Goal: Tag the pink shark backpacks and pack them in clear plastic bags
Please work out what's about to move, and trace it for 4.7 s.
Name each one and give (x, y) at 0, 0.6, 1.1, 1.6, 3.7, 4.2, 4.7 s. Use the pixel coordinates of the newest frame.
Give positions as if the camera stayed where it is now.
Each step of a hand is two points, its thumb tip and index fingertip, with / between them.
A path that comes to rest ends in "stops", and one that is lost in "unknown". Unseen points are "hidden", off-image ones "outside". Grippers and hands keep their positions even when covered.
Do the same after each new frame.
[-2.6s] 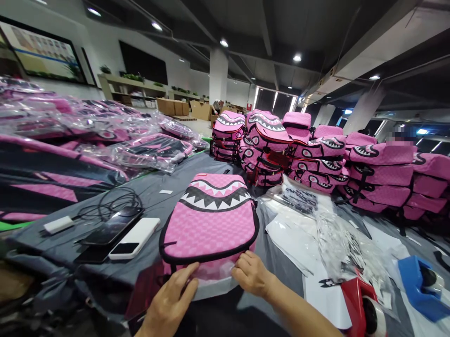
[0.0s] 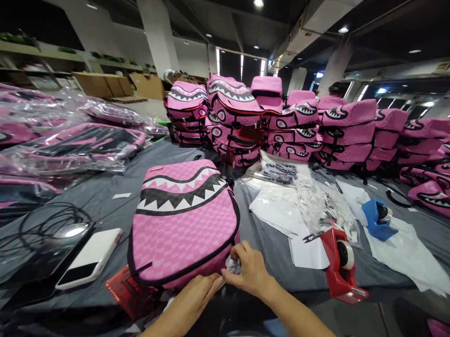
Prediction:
pink shark backpack: (184, 227) (185, 228) (186, 226) (189, 219) hidden (191, 211) (189, 214)
white paper handle wrap: (226, 271) (228, 271) (230, 266) (206, 278) hidden (232, 252) (232, 252)
left hand: (215, 287)/(224, 283) (220, 287)/(215, 301) (224, 276)/(223, 282) (159, 294)/(185, 281) unknown
right hand: (226, 270)/(233, 260) (238, 244)/(238, 254) (234, 252)/(236, 252) (221, 273)/(227, 271) (293, 282)/(287, 293) (239, 261)/(239, 269) (227, 259)/(230, 258)

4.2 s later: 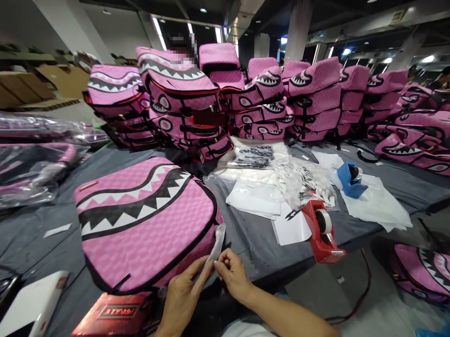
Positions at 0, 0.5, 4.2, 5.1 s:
pink shark backpack: (149, 225) (149, 228) (109, 252) (109, 252)
white paper handle wrap: (214, 251) (215, 251) outside outside
red hang tags: (116, 315) (116, 315) (116, 315) (205, 270)
white tissue paper sheet: hidden hidden (250, 292) (222, 298)
left hand: (215, 267)/(214, 260) (208, 273)/(213, 256) (245, 298)/(239, 259) (177, 293)/(177, 281)
right hand: (215, 263)/(220, 268) (203, 264)/(210, 259) (240, 264)/(244, 265) (207, 294)/(206, 291)

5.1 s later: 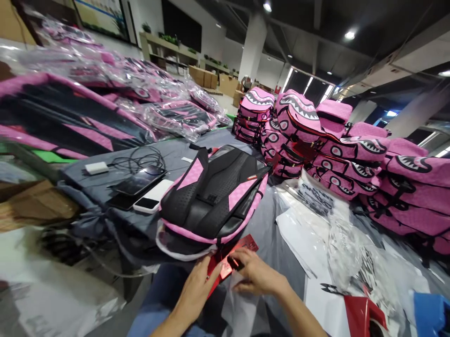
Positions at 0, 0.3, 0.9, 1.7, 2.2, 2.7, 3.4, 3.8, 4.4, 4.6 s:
red hang tags: (229, 264) (215, 297) (221, 288) (187, 317) (165, 323) outside (204, 314) (167, 322) stops
white tissue paper sheet: (240, 307) (249, 317) (295, 320) (270, 330) (291, 309) outside (196, 268) (202, 266) (207, 267) (197, 261)
left hand: (219, 265)/(217, 253) (219, 260)/(218, 263) (213, 267)/(207, 285) (217, 257)/(218, 268) (208, 260)/(209, 273) (207, 267)/(212, 271) (217, 288)/(223, 278) (200, 265)/(200, 258) (208, 253)/(206, 254) (206, 259)/(201, 261)
right hand: (233, 290)/(233, 286) (243, 319)/(240, 323) (294, 294)/(306, 308) (272, 315)/(290, 321) (310, 258)/(307, 272) (262, 329)/(265, 334) (208, 256)/(216, 259) (212, 258)/(210, 255) (216, 246)/(214, 255) (206, 253)/(202, 264)

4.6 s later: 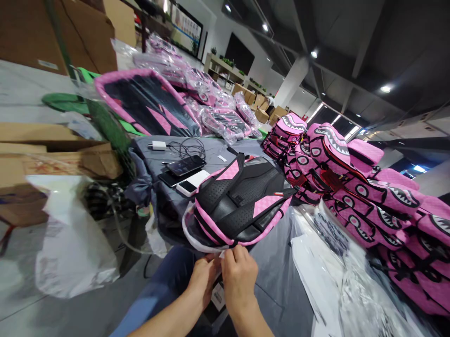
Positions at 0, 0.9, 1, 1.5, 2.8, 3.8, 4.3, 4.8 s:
red hang tags: (219, 296) (219, 296) (219, 296) (219, 296) (236, 300) hidden hidden hidden
white tissue paper sheet: (221, 257) (233, 265) (232, 260) (226, 260) (232, 269) hidden hidden hidden
left hand: (231, 258)/(223, 260) (230, 257)/(229, 259) (231, 253)/(228, 257) (230, 255)/(226, 259) (234, 257)/(237, 256) unknown
right hand: (233, 252)/(225, 262) (235, 263)/(235, 256) (238, 254)/(237, 251) (229, 258)/(225, 265) (236, 253)/(232, 262) outside outside (288, 334)/outside

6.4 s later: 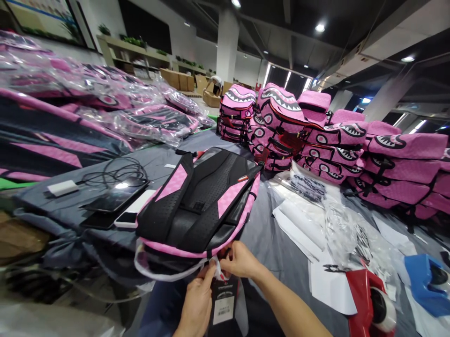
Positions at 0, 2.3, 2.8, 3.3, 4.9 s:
pink shark backpack: (200, 204) (229, 210) (223, 204) (221, 206) (226, 210)
left hand: (217, 262)/(220, 262) (187, 167)/(181, 171) (174, 165)/(172, 174) (144, 167)/(150, 182) (205, 142)/(200, 147)

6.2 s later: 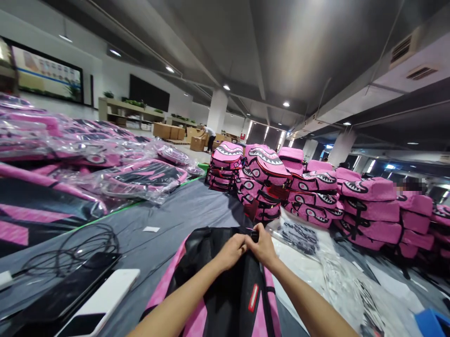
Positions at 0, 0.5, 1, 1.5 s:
pink shark backpack: (218, 286) (209, 282) (212, 296) (212, 304)
right hand: (252, 237)/(254, 234) (251, 264)/(252, 259) (281, 253)/(285, 257) (239, 231)/(244, 226)

